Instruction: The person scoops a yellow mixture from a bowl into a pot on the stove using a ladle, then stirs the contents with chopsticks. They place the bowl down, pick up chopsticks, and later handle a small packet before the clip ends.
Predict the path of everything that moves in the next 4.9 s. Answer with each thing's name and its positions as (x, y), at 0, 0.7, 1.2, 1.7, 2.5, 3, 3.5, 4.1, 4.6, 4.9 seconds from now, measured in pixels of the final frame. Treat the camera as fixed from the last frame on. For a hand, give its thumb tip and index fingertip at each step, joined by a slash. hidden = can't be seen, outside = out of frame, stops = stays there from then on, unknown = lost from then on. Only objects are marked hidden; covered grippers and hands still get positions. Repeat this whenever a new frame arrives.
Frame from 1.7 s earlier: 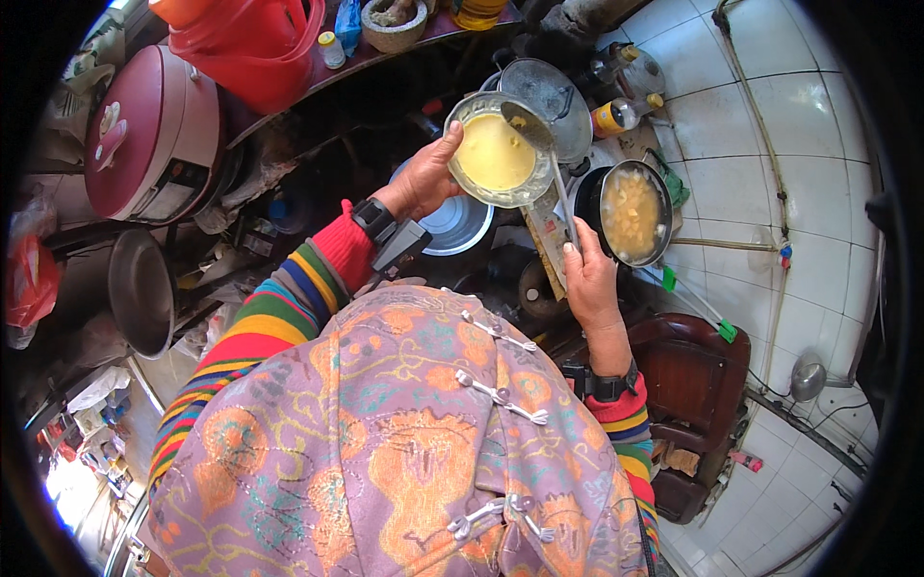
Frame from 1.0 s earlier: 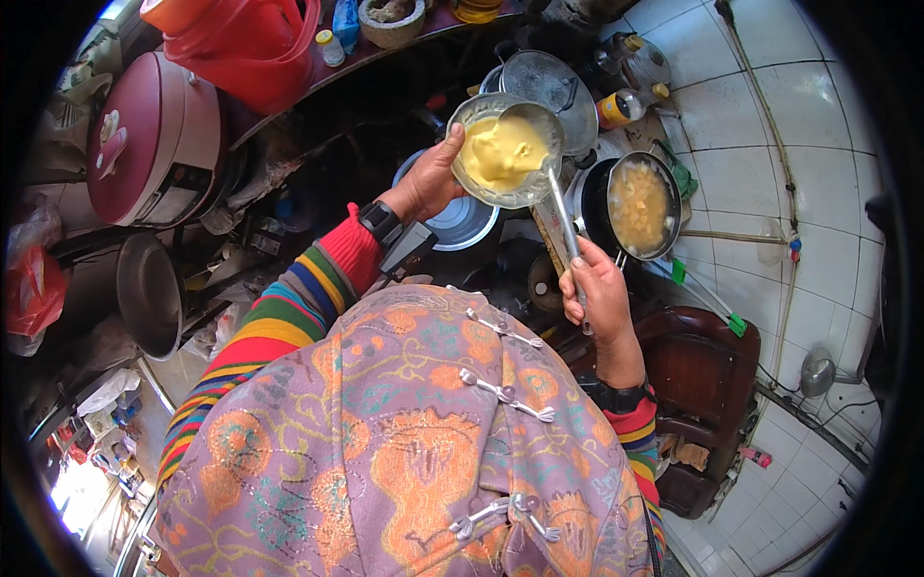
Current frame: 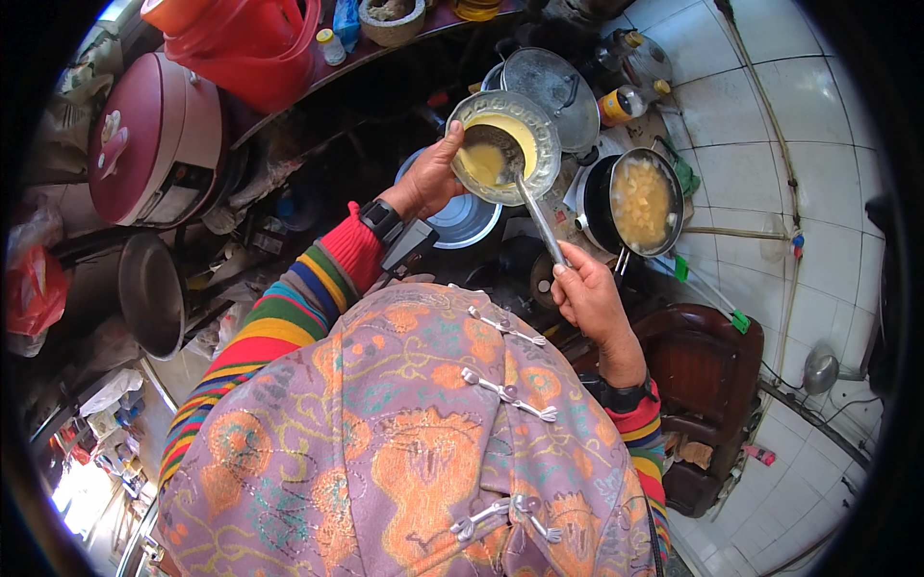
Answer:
glass bowl of yellow batter: (502, 149) (500, 151) (500, 157) (505, 155) (516, 153) (546, 161) (583, 175) (610, 191) (599, 193) (597, 196)
metal ladle: (525, 199) (564, 178) (531, 225) (575, 187) (553, 224) (599, 211) (604, 226) (670, 250) (658, 241) (661, 244)
left hand: (452, 122)/(490, 132) (450, 125)/(487, 132) (453, 132)/(489, 143) (455, 129)/(492, 138) (471, 125)/(505, 138) (504, 128)/(536, 143) (550, 137)/(571, 157) (587, 161)/(600, 176) (579, 168)/(586, 177) (577, 170)/(584, 180)
right hand: (559, 267)/(552, 244) (577, 246)/(576, 220) (558, 262)/(538, 251) (585, 255)/(586, 227) (573, 267)/(553, 252) (597, 278)/(612, 251) (604, 287)/(621, 266) (662, 281)/(655, 267) (654, 258)/(647, 252) (662, 264)/(653, 257)

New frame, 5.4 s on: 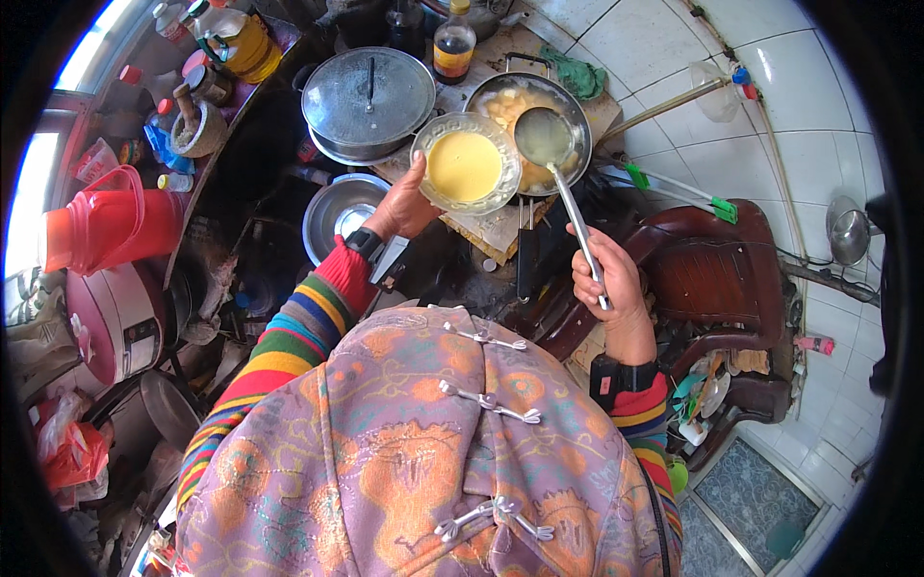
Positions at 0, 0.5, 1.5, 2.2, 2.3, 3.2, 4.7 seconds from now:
glass bowl of yellow batter: (465, 164) (463, 157) (434, 160) (422, 165) (419, 164) (417, 163) (412, 168)
metal ladle: (566, 199) (547, 178) (477, 220) (483, 179) (480, 183) (485, 201) (490, 184)
left hand: (419, 150)/(459, 156) (410, 141)/(452, 145) (381, 149)/(425, 148) (369, 155)/(414, 151) (367, 156)/(412, 151) (365, 155)/(408, 151) (356, 162)/(401, 154)
right hand: (593, 240)/(571, 229) (555, 253)/(553, 225) (510, 259)/(490, 249) (512, 240)/(513, 207) (509, 241)/(510, 212) (514, 259)/(498, 241) (514, 264)/(511, 232)

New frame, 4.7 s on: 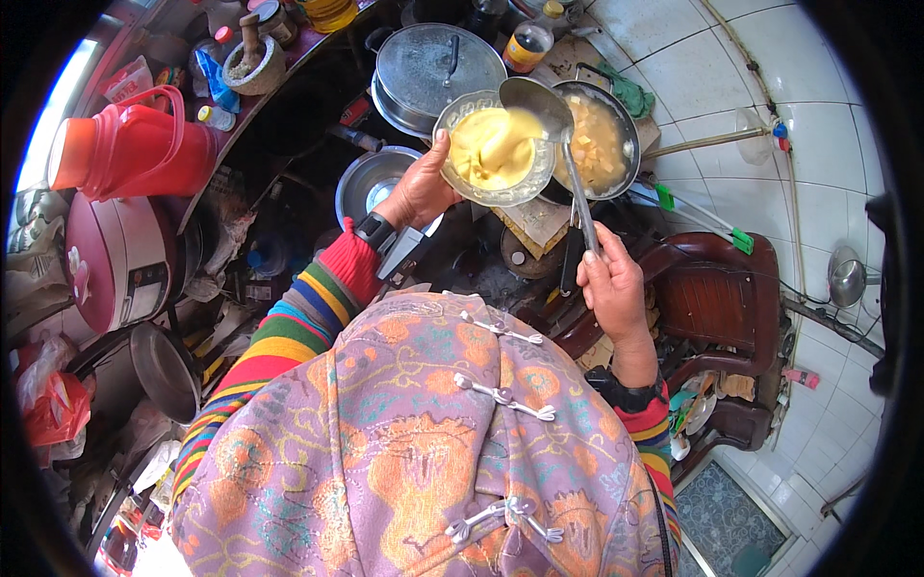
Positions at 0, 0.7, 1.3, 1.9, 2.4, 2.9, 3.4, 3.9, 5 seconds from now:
glass bowl of yellow batter: (494, 149) (433, 153) (320, 172) (310, 169) (336, 162) (360, 168) (371, 174) (423, 183) (473, 169)
metal ladle: (575, 179) (471, 178) (381, 203) (367, 201) (391, 197) (413, 200) (423, 203) (455, 217) (494, 187)
glass pot lid with black handle: (440, 72) (440, 72) (440, 72) (438, 69) (527, 93) (592, 142) (585, 140) stops
left hand: (442, 130)/(482, 133) (371, 152)/(415, 145) (270, 203)/(307, 180) (259, 202)/(293, 181) (280, 190)/(319, 171) (301, 193)/(343, 175) (314, 196)/(352, 179) (377, 184)/(409, 184) (444, 164)/(455, 167)
right hand: (587, 255)/(585, 226) (538, 224)/(542, 194) (464, 72)/(471, 69) (449, 61)/(445, 73) (549, 94)/(543, 104) (608, 146)/(602, 153) (602, 142)/(596, 146) (541, 224)/(543, 215) (508, 238)/(514, 210)

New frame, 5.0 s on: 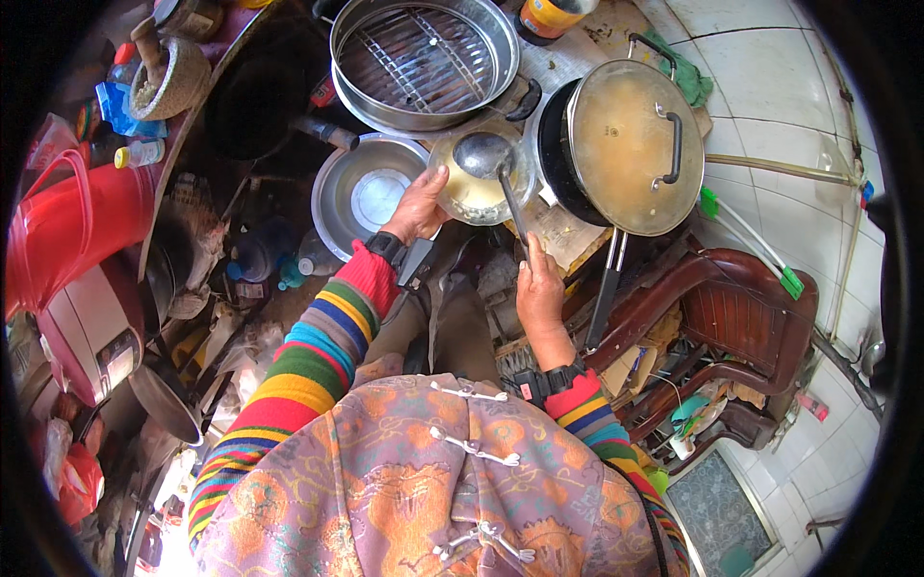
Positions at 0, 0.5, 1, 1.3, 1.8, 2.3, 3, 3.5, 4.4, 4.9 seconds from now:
metal ladle: (510, 198) (509, 227) (511, 231) (539, 227) (523, 215) (495, 231) (535, 217) (527, 214) (541, 232) (529, 213)
left hand: (442, 165)/(458, 163) (419, 166)/(449, 166) (416, 167)/(443, 169) (415, 169)/(439, 171) stops
right hand: (525, 266)/(534, 232) (512, 277)/(512, 252) (526, 273)/(513, 254) (537, 281)/(537, 253) (525, 263)/(534, 235) (512, 266)/(498, 249) (541, 270)/(549, 238) (537, 270)/(541, 241) (547, 282)/(545, 252) (535, 262)/(540, 234)

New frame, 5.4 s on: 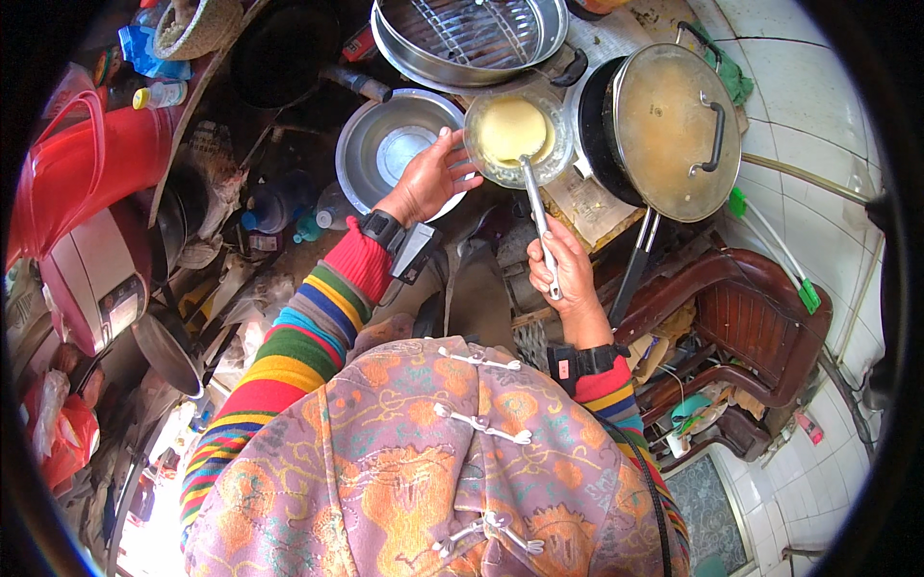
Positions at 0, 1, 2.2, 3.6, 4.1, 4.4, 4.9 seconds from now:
metal ladle: (534, 195) (576, 202) (536, 183) (543, 190) stops
left hand: (446, 127)/(472, 135) (444, 127)/(472, 135) (446, 128)/(469, 137) (305, 206)/(328, 202) (300, 224)/(322, 219) stops
right hand: (548, 234)/(537, 213) (572, 257)/(574, 226) (546, 236)/(563, 202) (574, 178)/(578, 188) (575, 160)/(574, 172) (582, 166)/(574, 167) (581, 173)/(576, 173)

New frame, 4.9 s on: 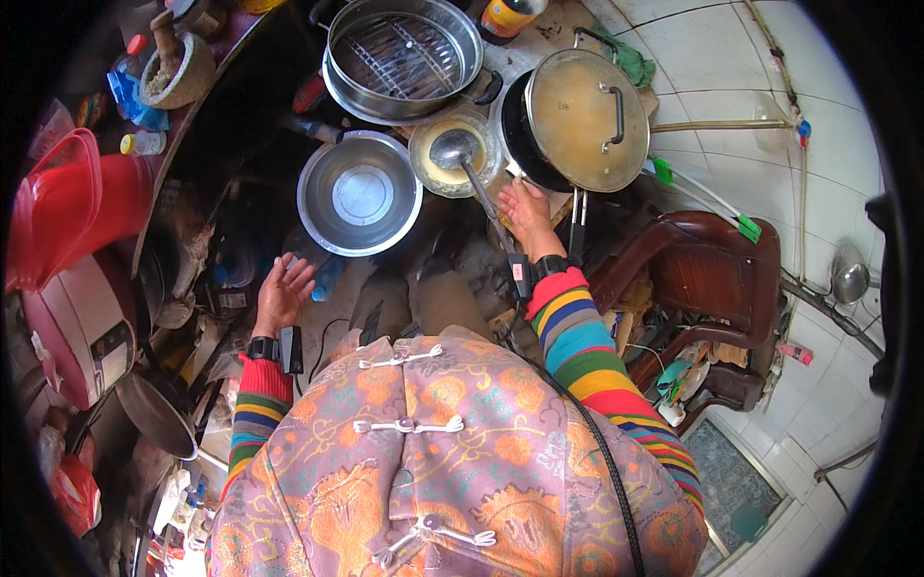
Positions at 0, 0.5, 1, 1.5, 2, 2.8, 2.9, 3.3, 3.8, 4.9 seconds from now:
left hand: (275, 257)/(291, 254) (252, 256)/(265, 255) (244, 278)/(256, 289) (282, 251)/(284, 245) (326, 194)/(331, 187) (392, 226)/(396, 220) (392, 257)/(398, 246) (430, 276)/(416, 288) (435, 346)/(427, 349) (459, 427)/(451, 416)
right hand: (514, 177)/(510, 179) (533, 214)/(534, 206) (590, 229)/(583, 222) (622, 282)/(616, 275) (542, 405)/(535, 400) (459, 480)/(456, 472) (464, 487)/(462, 479) (508, 497)/(505, 490) (549, 472)/(547, 468) (570, 475)/(570, 471)

